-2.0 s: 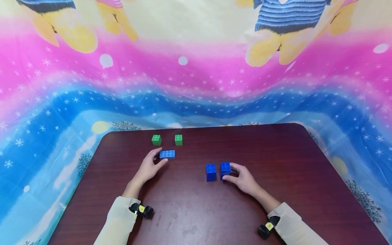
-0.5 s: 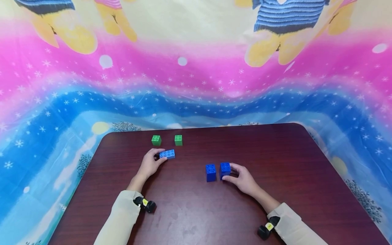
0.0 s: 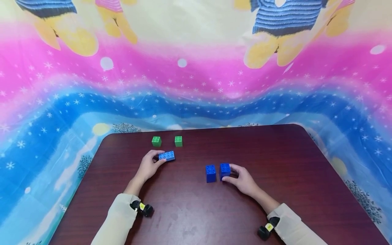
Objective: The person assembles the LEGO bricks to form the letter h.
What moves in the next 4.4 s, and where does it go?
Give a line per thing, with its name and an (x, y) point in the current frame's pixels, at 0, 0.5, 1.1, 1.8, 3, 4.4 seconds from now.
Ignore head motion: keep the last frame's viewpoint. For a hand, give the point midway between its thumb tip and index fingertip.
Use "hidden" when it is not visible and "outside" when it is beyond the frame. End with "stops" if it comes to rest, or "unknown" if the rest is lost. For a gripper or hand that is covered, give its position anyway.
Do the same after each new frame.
light blue long LEGO brick: (167, 157) (172, 156) (186, 157) (205, 164) (216, 166) (217, 167)
left hand: (166, 156) (171, 156) (185, 158) (206, 166) (217, 168) (218, 168)

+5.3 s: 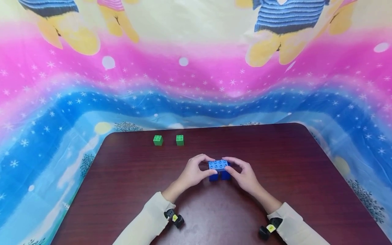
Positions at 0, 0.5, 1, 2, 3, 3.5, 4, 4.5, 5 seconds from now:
left hand: (218, 167) (218, 166) (218, 166) (218, 167) (217, 168) (217, 168) (217, 168) (203, 161) (181, 150)

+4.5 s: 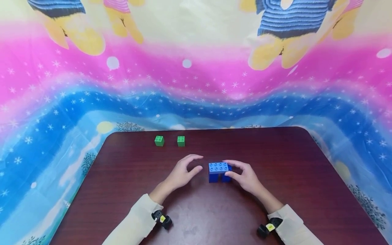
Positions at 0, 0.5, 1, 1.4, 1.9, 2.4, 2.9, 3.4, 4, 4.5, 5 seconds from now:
green square LEGO brick: (159, 141) (159, 141) (159, 141) (159, 141) (159, 141) (160, 140) (160, 141) (161, 143) (163, 143) (175, 144) (190, 147)
left hand: (204, 163) (182, 151) (164, 141) (158, 138) (157, 138) (160, 138) (161, 140) (162, 141) (165, 141) (176, 143) (192, 146)

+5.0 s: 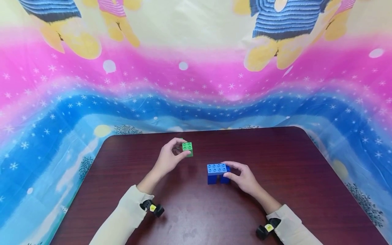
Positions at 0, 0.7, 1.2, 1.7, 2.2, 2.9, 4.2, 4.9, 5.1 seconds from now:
green square LEGO brick: (187, 149) (204, 156) (213, 162) stops
left hand: (190, 148) (208, 156) (216, 163) (218, 164) (217, 165) stops

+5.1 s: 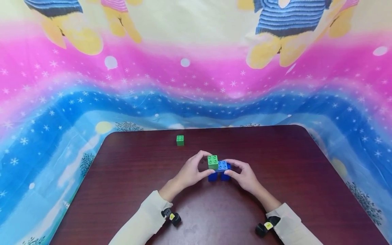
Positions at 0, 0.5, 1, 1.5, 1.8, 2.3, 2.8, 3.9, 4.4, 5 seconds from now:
left hand: (215, 164) (207, 165) (198, 165) (192, 163) (188, 159) (183, 144) (182, 138) (185, 141) stops

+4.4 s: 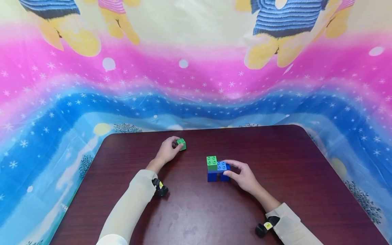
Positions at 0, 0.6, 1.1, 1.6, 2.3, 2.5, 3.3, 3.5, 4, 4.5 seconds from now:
green square LEGO brick: (182, 144) (183, 144) (190, 144) (201, 147) (210, 154) (210, 155) (210, 156) (211, 155) stops
left hand: (184, 142) (184, 143) (191, 143) (203, 146) (213, 154) (213, 154) (215, 154) stops

